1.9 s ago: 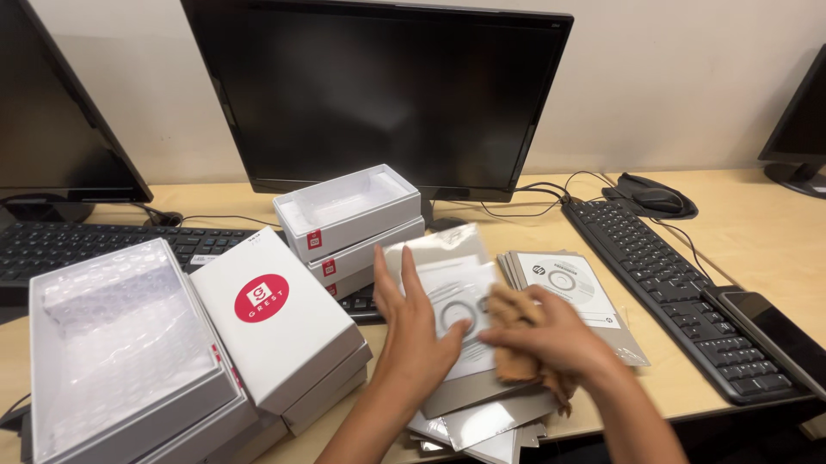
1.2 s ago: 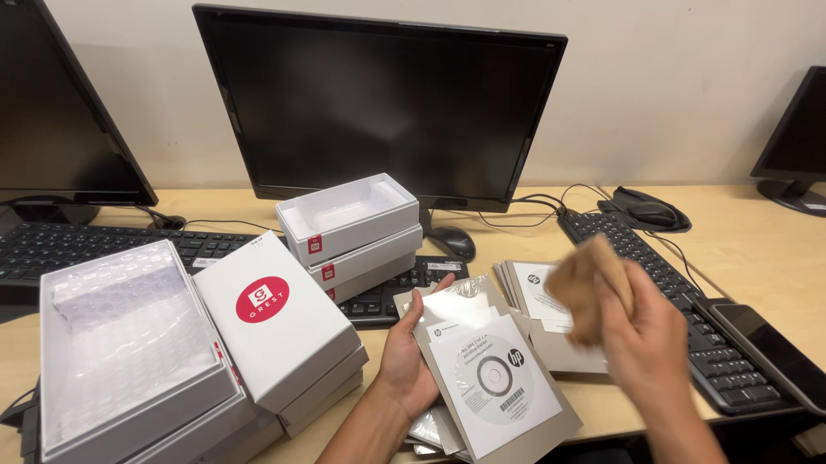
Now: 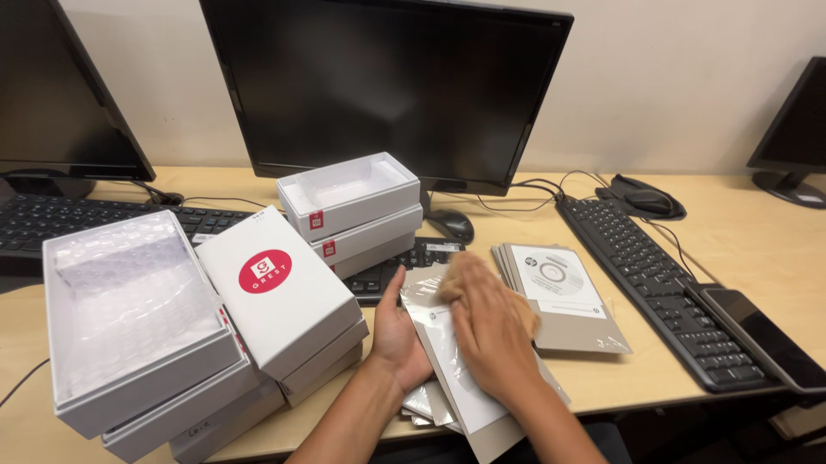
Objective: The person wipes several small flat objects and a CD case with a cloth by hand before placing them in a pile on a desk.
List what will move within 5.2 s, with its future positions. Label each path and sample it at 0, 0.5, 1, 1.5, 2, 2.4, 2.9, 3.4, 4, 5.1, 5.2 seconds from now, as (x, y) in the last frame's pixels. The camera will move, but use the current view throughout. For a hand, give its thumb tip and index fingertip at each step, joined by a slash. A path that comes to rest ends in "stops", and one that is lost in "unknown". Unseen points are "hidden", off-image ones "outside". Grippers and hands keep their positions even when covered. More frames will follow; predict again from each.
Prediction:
tan cleaning cloth: (488, 295) (478, 335) (473, 308) (510, 312) (467, 335) (512, 319) (489, 364) (483, 302) (520, 343) (489, 323) (481, 341)
plastic-wrapped HP CD package: (480, 363) (483, 355) (483, 352) (481, 351) (482, 346) (482, 341) (482, 345) (479, 346) (479, 344) (473, 337) (472, 337)
left hand: (400, 270)/(457, 272) (395, 269)/(445, 285) (398, 270)/(446, 274) (404, 272)/(459, 270) (384, 270)/(439, 279) (405, 274)/(461, 270) (407, 270)/(459, 275) (404, 266)/(457, 266) (403, 268)/(463, 269) (402, 271)/(461, 273) (400, 272)/(454, 277)
right hand: (455, 307)/(459, 271) (446, 351)/(435, 309) (429, 325)/(429, 279) (468, 318)/(479, 274) (424, 362)/(423, 304) (473, 324)/(483, 277) (452, 388)/(451, 323) (445, 313)/(452, 261) (484, 349)/(488, 303) (443, 328)/(459, 277) (437, 351)/(451, 295)

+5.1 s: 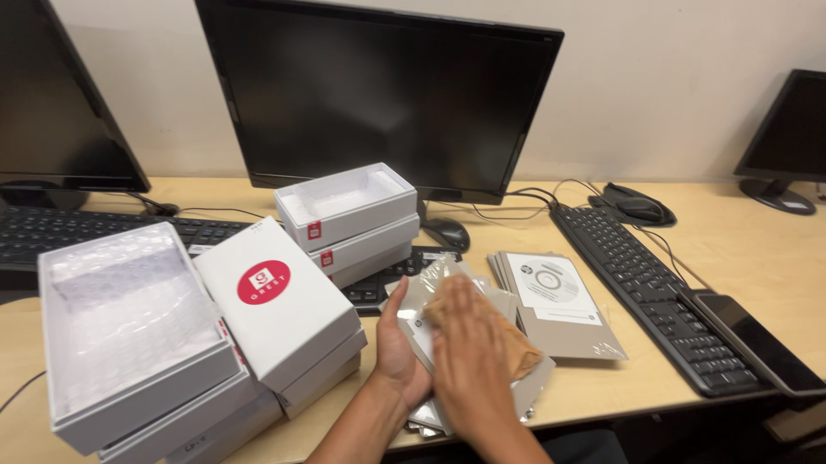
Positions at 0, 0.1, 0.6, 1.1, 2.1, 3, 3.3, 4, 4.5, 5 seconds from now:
tan cleaning cloth: (488, 333) (481, 350) (540, 356) (503, 389) (512, 335) (461, 332) (490, 319) (473, 326) (450, 339) (495, 305)
left hand: (401, 282)/(460, 283) (399, 282)/(452, 287) (399, 275)/(459, 274) (392, 276)/(456, 274) (379, 276)/(455, 272) (381, 289)/(434, 289) (392, 292)/(445, 281) (393, 286)/(443, 288) (386, 285)/(432, 291) (400, 287)/(451, 274)
right hand: (443, 338)/(458, 286) (437, 361)/(450, 305) (498, 338)/(522, 304) (473, 393)/(506, 352) (468, 335)/(488, 293) (431, 362)/(415, 307) (454, 341)/(449, 291) (442, 357)/(428, 297) (420, 373)/(407, 309) (453, 305)/(465, 262)

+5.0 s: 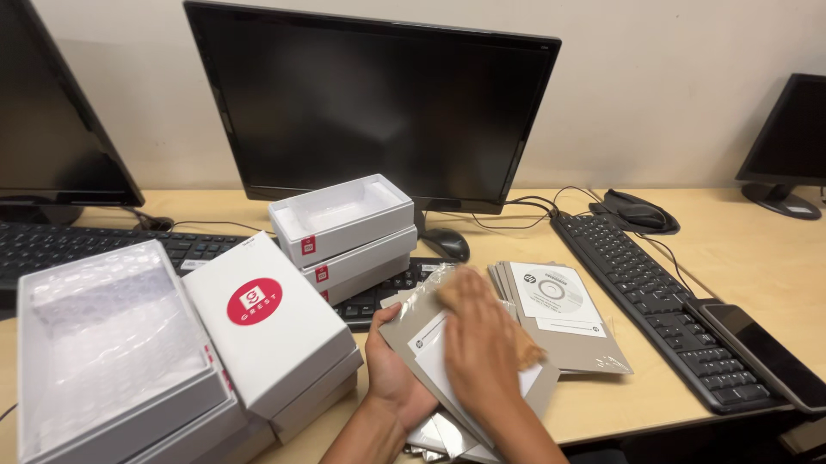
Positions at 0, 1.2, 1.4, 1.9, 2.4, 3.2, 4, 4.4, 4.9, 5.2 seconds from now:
tan cleaning cloth: (493, 322) (467, 377) (490, 398) (476, 338) (534, 384) (510, 350) (460, 338) (486, 352) (459, 370) (508, 355)
left hand: (394, 305)/(447, 291) (391, 300)/(431, 301) (396, 307)/(444, 300) (395, 306)/(441, 294) (402, 310)/(457, 298) (396, 310)/(452, 297) (390, 309)/(435, 299) (394, 311)/(445, 305) (388, 303)/(435, 308) (393, 311)/(450, 300)
right hand: (449, 323)/(461, 278) (432, 410)/(411, 345) (464, 437)/(441, 369) (428, 343)/(441, 293) (485, 366)/(516, 324) (466, 339)/(492, 298) (424, 363)/(418, 307) (442, 375)/(440, 317) (423, 414)/(414, 350) (469, 380)/(471, 321)

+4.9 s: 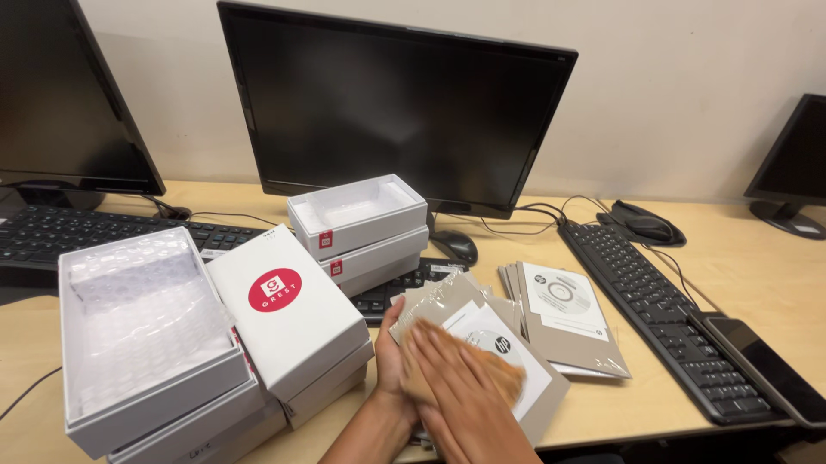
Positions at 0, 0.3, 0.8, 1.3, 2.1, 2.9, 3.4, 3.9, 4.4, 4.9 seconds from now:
tan cleaning cloth: (465, 367) (512, 356) (474, 361) (493, 326) (507, 330) (526, 367) (488, 389) (507, 336) (500, 403) (592, 351)
plastic-wrapped HP CD package: (478, 363) (470, 358) (479, 360) (479, 366) (480, 364) (477, 357) (478, 359) (479, 358) (480, 361) (518, 308)
left hand: (398, 300)/(444, 308) (403, 308)/(458, 301) (406, 305)/(447, 306) (409, 306)/(459, 298) (410, 304)/(464, 298) (412, 307)/(468, 301) (409, 307)/(454, 303) (413, 306)/(462, 299) (409, 309)/(451, 302) (410, 287)/(464, 283)
right hand: (428, 408)/(423, 346) (474, 378)/(478, 322) (432, 390)/(434, 329) (452, 334)/(466, 284) (466, 317)/(485, 275) (484, 355)/(506, 310) (444, 408)/(456, 346) (467, 332)/(486, 285) (453, 434)/(462, 360) (604, 377)/(583, 347)

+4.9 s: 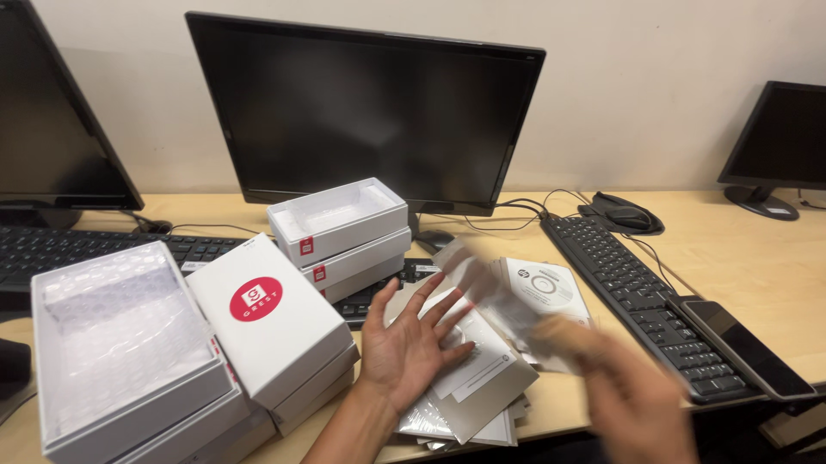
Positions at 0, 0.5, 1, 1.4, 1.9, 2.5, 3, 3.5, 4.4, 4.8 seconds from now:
tan cleaning cloth: (568, 340) (588, 335) (458, 367) (469, 321) (456, 347) (449, 361) (468, 323) (491, 377) (498, 344) (446, 343)
plastic-wrapped HP CD package: (497, 303) (486, 355) (474, 375) (474, 371) (473, 372) (472, 379) (474, 372) (468, 361) (454, 351) (459, 353)
left hand: (391, 288)/(445, 281) (404, 297)/(461, 297) (394, 296)/(450, 310) (397, 299)/(448, 294) (381, 298)/(434, 304) (375, 299)/(435, 317) (398, 303)/(447, 294) (392, 302)/(450, 295) (390, 299)/(454, 286) (381, 305)/(426, 295)
right hand: (580, 364)/(559, 337) (594, 308)/(579, 313) (427, 392)/(413, 350) (427, 334)/(431, 284) (418, 370)/(413, 318) (417, 395)/(398, 341) (424, 339)/(426, 289) (447, 381)/(461, 328) (466, 360)/(488, 307) (406, 358)/(404, 298)

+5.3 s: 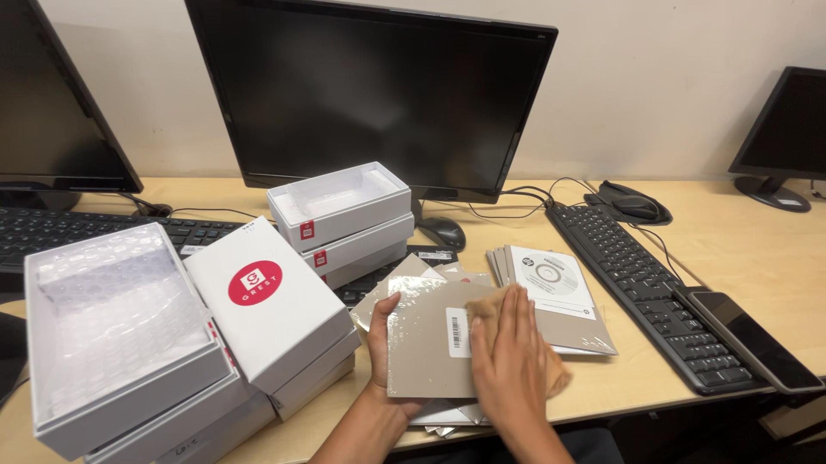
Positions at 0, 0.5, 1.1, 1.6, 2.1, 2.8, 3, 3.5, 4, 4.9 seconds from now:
tan cleaning cloth: (519, 338) (509, 328) (468, 360) (498, 321) (475, 350) (435, 337) (469, 360) (445, 322) (430, 327) (469, 346)
left hand: (394, 293)/(458, 293) (392, 288)/(448, 291) (384, 296)/(444, 303) (394, 289)/(455, 292) (374, 290)/(447, 291) (374, 300)/(410, 283) (378, 291)/(440, 291) (380, 292)/(428, 278) (365, 292)/(418, 286) (379, 289)/(447, 300)
right hand: (476, 323)/(513, 289) (458, 318)/(489, 277) (426, 372)/(435, 311) (452, 313)/(475, 273) (441, 371)/(432, 313) (398, 372)/(390, 308) (437, 390)/(428, 328) (410, 346)/(409, 288) (395, 353)/(390, 293) (435, 368)/(434, 310)

